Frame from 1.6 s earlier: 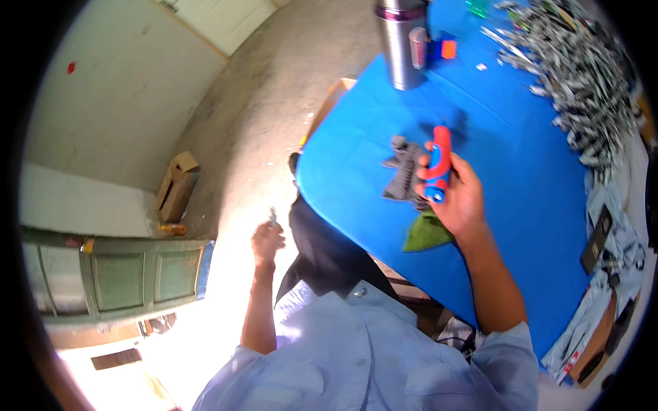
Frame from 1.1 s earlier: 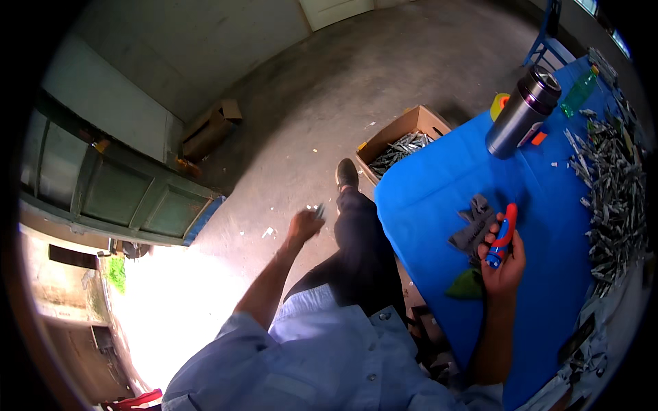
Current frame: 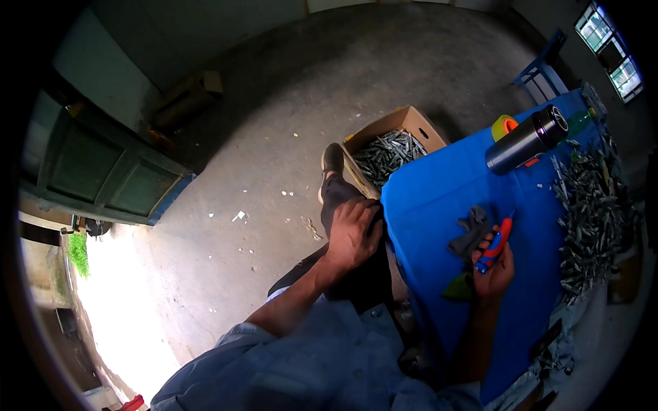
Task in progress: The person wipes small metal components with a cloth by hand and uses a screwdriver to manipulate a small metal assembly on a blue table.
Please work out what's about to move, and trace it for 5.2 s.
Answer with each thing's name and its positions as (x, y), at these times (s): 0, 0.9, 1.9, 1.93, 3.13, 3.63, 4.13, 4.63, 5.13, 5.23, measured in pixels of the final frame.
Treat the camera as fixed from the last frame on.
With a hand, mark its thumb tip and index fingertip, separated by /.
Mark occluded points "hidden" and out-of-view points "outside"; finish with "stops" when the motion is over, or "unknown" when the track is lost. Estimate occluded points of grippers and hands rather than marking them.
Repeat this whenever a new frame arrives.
red and blue screwdriver: (495, 245) (489, 242) (498, 236) (498, 236) (490, 235) (466, 240) (523, 254) (523, 247) (507, 232) (505, 232)
gray cloth: (469, 234) (469, 234) (469, 234) (469, 234) (469, 234) (469, 234) (476, 210) (468, 181) stops
green cloth: (459, 287) (459, 287) (459, 287) (459, 287) (459, 287) (459, 287) (483, 258) (484, 208) stops
left hand: (376, 224)/(377, 207) (363, 219)/(364, 206) (363, 213)/(364, 199) (363, 213)/(364, 199) (362, 213)/(360, 198) (432, 252)/(436, 224) (467, 250)/(479, 243) (481, 243)/(497, 228) (503, 246)/(508, 224) (502, 245)/(506, 224)
right hand: (508, 241)/(496, 226) (501, 240)/(490, 225) (511, 224)/(498, 229) (511, 224)/(498, 228) (510, 222)/(493, 225) (478, 228)/(471, 226) (534, 248)/(524, 250) (529, 241)/(522, 243) (511, 236)/(511, 231) (515, 238)/(514, 233)

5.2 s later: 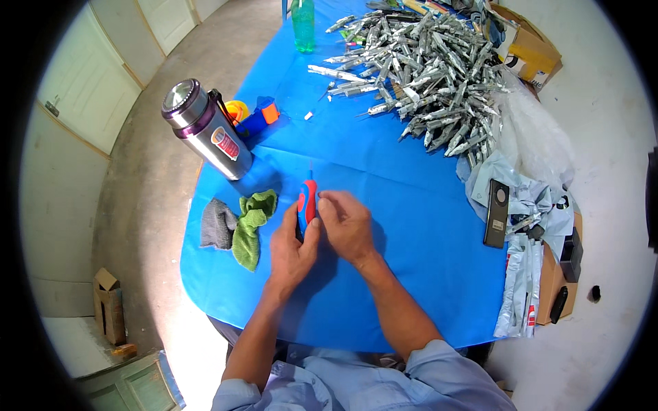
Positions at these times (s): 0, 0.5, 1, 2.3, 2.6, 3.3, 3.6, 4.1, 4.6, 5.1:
red and blue screwdriver: (307, 207) (314, 205) (318, 205) (296, 194) (297, 193) (300, 197) (301, 197) (299, 195) (269, 164) (269, 164)
slim silver metal component with pin: (381, 108) (381, 108) hidden (355, 202) (347, 210) (350, 210) (351, 210) (351, 211) (344, 212) (324, 248)
left hand: (316, 222)/(302, 198) (320, 220)/(308, 200) (323, 222)/(311, 201) (309, 213)/(300, 203) (309, 211)/(299, 198) (312, 217)/(298, 199) (314, 218)/(298, 200) (313, 214)/(294, 197) (314, 231)/(294, 205) (319, 259)/(309, 242)
right hand: (320, 202)/(320, 195) (336, 197)/(334, 193) (375, 117)/(370, 109) (353, 223)/(363, 214) (356, 223)/(358, 212) (361, 219)/(363, 211) (364, 216)/(366, 208) (366, 216)/(367, 205) (360, 219)/(361, 210) (348, 251)/(343, 231)

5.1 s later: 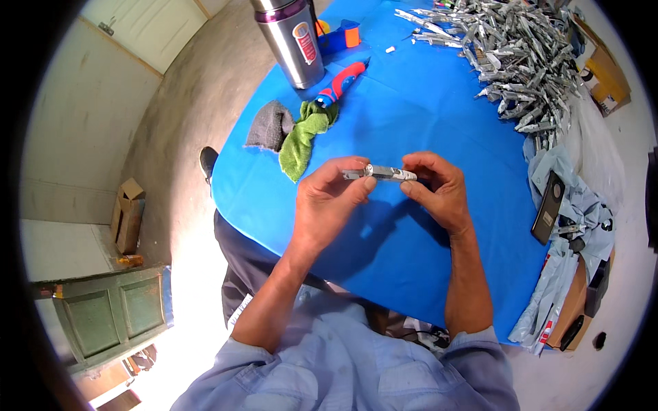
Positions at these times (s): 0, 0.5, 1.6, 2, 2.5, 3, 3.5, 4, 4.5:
slim silver metal component with pin: (381, 173) (365, 198) (349, 210) (348, 212) (347, 212) (349, 204) (349, 201) (353, 199) (350, 205)
left hand: (372, 184)/(367, 162) (360, 209)/(356, 192) (332, 213)/(330, 206) (330, 220)/(328, 211) (330, 220)/(328, 209) (351, 234)/(337, 202) (366, 245)/(342, 201) (355, 241)/(343, 205) (358, 243)/(343, 205)
right hand: (402, 188)/(403, 165) (374, 208)/(366, 190) (349, 215)/(349, 202) (347, 219)/(347, 207) (347, 216)/(345, 205) (349, 209)/(352, 199) (351, 209)/(354, 197) (351, 209)/(356, 195) (350, 210)/(352, 199)

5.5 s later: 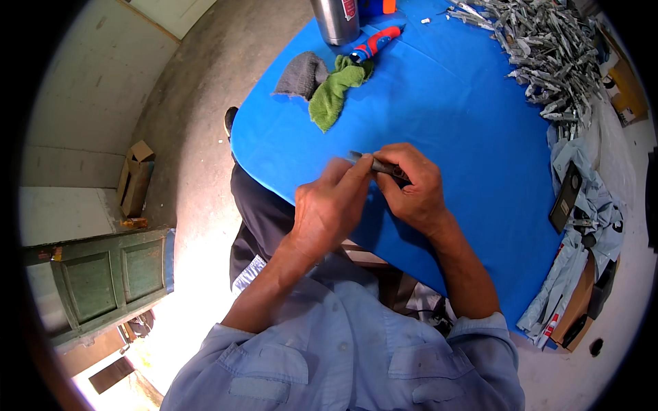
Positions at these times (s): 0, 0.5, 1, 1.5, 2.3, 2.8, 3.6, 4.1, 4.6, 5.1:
slim silver metal component with pin: (378, 164) (377, 164) (376, 165) (377, 161) (381, 156) (383, 159) (377, 164) (333, 184) (290, 205) (280, 212)
left hand: (363, 179)/(369, 159) (354, 177)/(356, 156) (361, 180)/(365, 157) (357, 180)/(352, 158) (382, 189)/(378, 157) (376, 190)/(372, 158) (388, 202)/(381, 173) (341, 215)/(325, 180) (276, 223)/(276, 208) (265, 234)/(267, 220)
right hand: (378, 171)/(379, 157) (376, 171)/(380, 158) (378, 171)/(379, 157) (377, 168)/(380, 156) (382, 163)/(387, 151) (381, 164)/(386, 152) (389, 175)/(391, 157) (384, 190)/(377, 177) (312, 224)/(312, 204) (282, 216)/(281, 202)

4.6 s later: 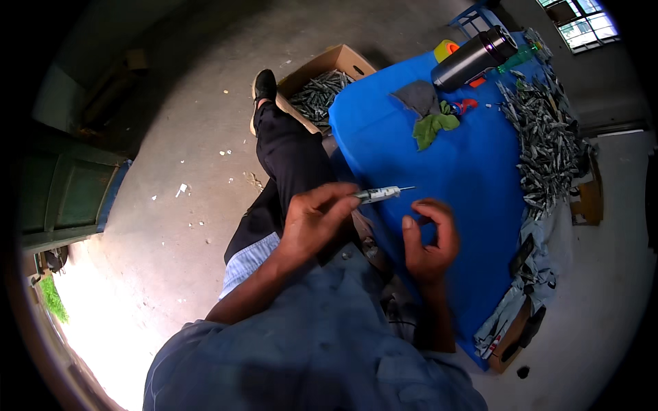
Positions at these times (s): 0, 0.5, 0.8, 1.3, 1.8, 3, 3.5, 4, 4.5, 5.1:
gray cloth: (416, 97) (416, 97) (416, 97) (416, 97) (416, 97) (401, 92) (439, 144) (433, 164) (451, 169) (427, 157)
slim silver metal component with pin: (377, 194) (374, 198) (372, 198) (393, 201) (450, 208) (432, 164) (434, 165) (441, 168) (449, 170) (437, 169)
left hand: (356, 205)/(355, 191) (348, 213)/(350, 199) (350, 215)/(352, 205) (362, 225)/(367, 203) (411, 392)/(402, 330) (383, 91)/(391, 77) (416, 141)/(425, 129) (410, 167)/(424, 159) (436, 172)/(450, 162) (405, 164)/(416, 155)
right hand: (401, 218)/(414, 202) (377, 202)/(372, 189) (378, 201)/(372, 190) (412, 199)/(406, 191) (467, 210)/(461, 200) (439, 166)/(436, 163) (443, 169)/(442, 160) stops

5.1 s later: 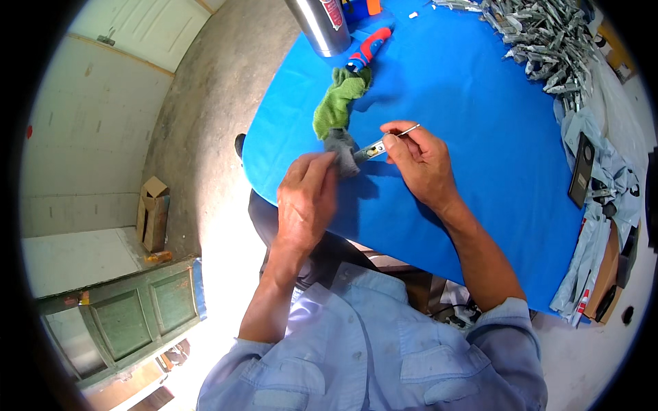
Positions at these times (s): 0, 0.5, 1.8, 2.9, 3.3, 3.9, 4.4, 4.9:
gray cloth: (342, 152) (362, 150) (352, 159) (336, 180) (345, 168) (317, 177) (312, 154) (297, 159)
slim silver metal component with pin: (374, 149) (382, 145) (390, 147) (293, 173) (303, 151) (301, 150) (301, 148) (292, 137)
left hand: (334, 171)/(336, 155) (353, 168)/(357, 147) (341, 179)/(341, 162) (303, 176)/(297, 161) (294, 136)/(301, 143) (284, 139)/(299, 145) (290, 140)/(301, 140) (293, 144)/(301, 139)
right hand: (387, 139)/(383, 135) (385, 139)/(385, 139) (398, 130)/(400, 135) (333, 174)/(345, 148) (354, 167)/(353, 146) (331, 176)/(329, 165) (323, 148)/(322, 132) (310, 159)/(307, 142)

